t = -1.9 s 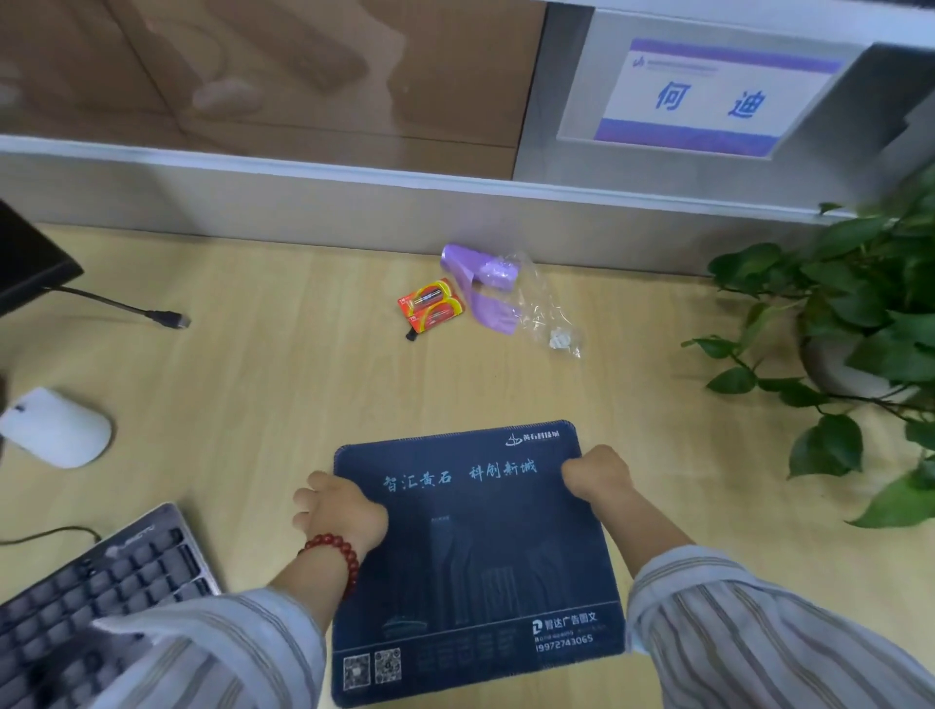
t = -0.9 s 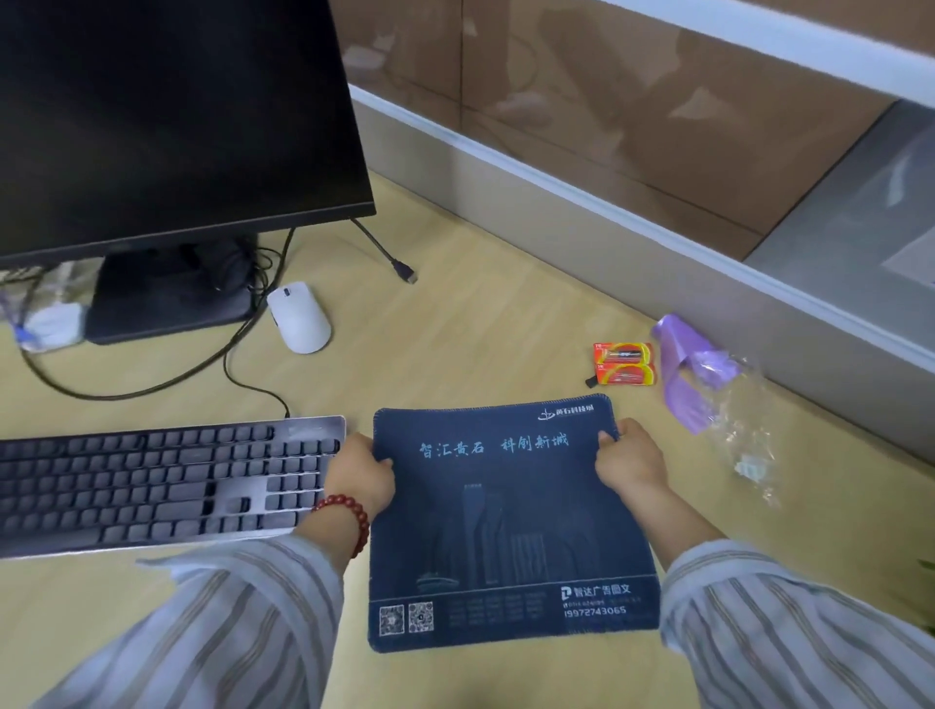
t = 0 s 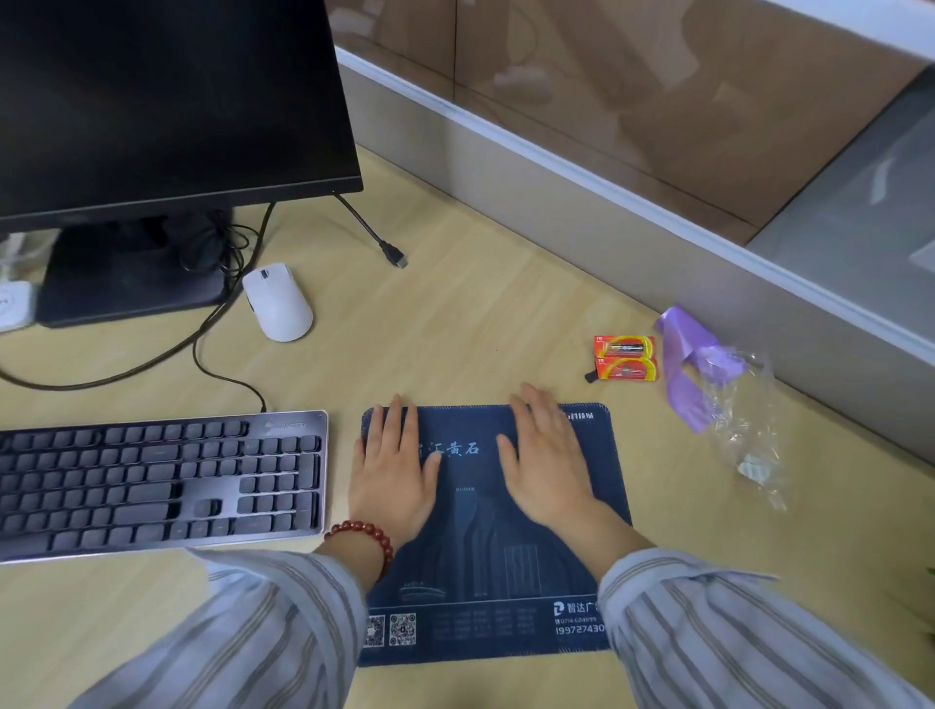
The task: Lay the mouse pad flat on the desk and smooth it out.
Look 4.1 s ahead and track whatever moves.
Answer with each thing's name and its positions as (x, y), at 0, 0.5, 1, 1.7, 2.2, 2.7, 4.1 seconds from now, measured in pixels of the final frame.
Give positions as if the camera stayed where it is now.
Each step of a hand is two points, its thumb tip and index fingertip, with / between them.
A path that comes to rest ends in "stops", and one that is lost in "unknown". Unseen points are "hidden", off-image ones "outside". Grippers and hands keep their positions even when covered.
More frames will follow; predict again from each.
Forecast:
left hand: (437, 444)/(408, 398) (432, 424)/(390, 377) (416, 399)/(378, 363) (429, 477)/(398, 415) (410, 620)/(381, 525) (414, 599)/(392, 519) (251, 347)/(249, 337)
right hand: (502, 431)/(513, 391) (527, 415)/(530, 370) (543, 411)/(541, 364) (558, 456)/(565, 402) (574, 561)/(590, 506) (578, 568)/(605, 505) (460, 353)/(475, 314)

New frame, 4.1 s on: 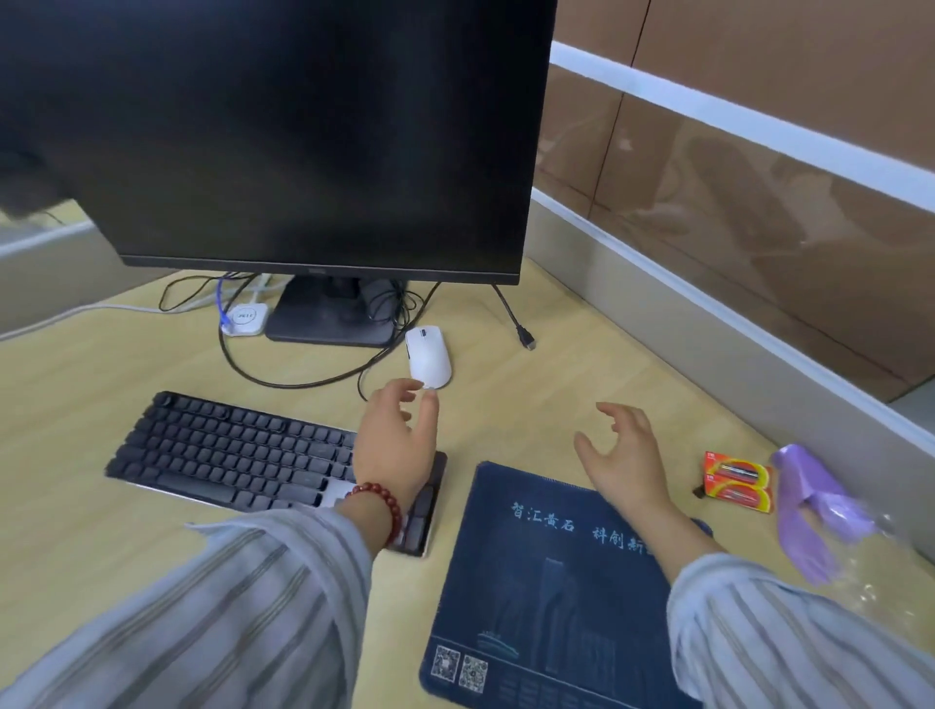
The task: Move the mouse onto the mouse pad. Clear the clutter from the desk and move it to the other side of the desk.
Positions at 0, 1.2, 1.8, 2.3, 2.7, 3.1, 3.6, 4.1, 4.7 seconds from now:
white computer mouse: (428, 357) (428, 344) (557, 390) (657, 596) (598, 603) (578, 578) (573, 597) stops
clear plastic wrapper: (884, 577) (884, 577) (884, 577) (884, 577) (884, 577) (884, 577) (884, 577) (884, 577) (889, 607)
left hand: (430, 388)/(424, 380) (336, 312)/(343, 314) (448, 356)/(452, 357) (574, 530)/(562, 513) (530, 594)/(525, 570) (501, 592)/(492, 570) (658, 498)/(642, 477) (763, 434)/(744, 422) (758, 499)/(740, 457)
right hand: (578, 434)/(596, 404) (413, 355)/(444, 341) (533, 397)/(575, 395) (636, 590)/(692, 579) (575, 606)/(632, 596) (546, 588)/(613, 585) (793, 532)/(837, 522) outside (876, 586)/(876, 582)

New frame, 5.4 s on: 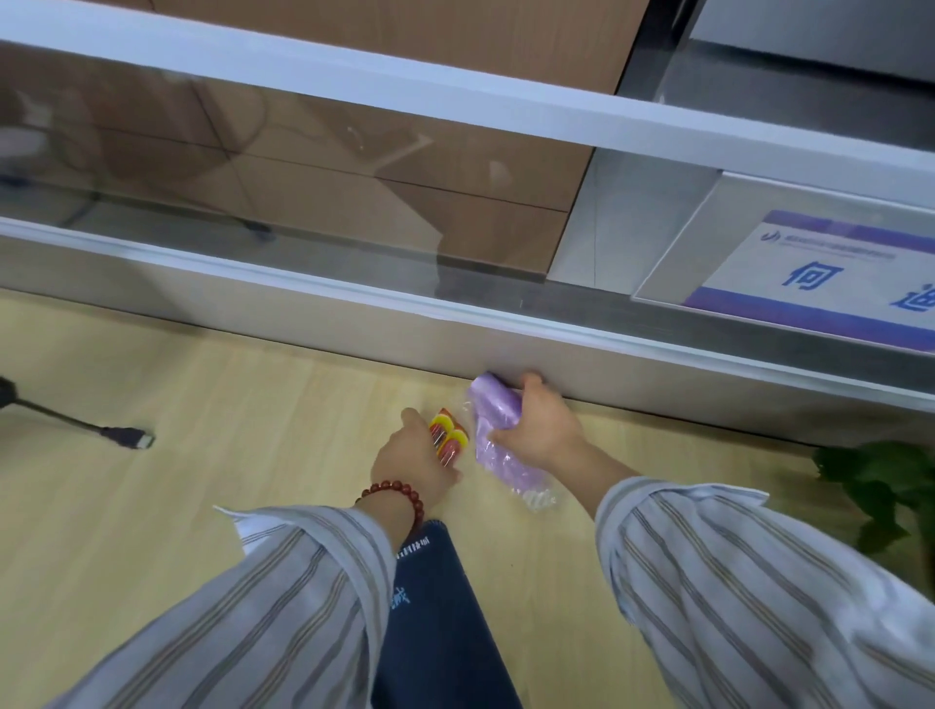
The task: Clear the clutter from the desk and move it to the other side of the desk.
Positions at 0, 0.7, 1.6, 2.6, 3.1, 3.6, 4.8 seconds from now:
red and yellow battery pack: (446, 437) (397, 415) (461, 417) outside hidden hidden hidden
purple roll of bags: (500, 420) (452, 418) (498, 421) outside hidden hidden hidden
clear plastic wrapper: (511, 460) (438, 430) (477, 431) outside hidden hidden hidden
small black USB dongle: (414, 491) (414, 491) (409, 470) hidden hidden hidden hidden
left hand: (460, 468)/(421, 435) (427, 405)/(441, 413) (413, 470)/(413, 462) outside unknown
right hand: (492, 433)/(519, 395) (420, 415)/(418, 409) (463, 429)/(467, 413) outside unknown

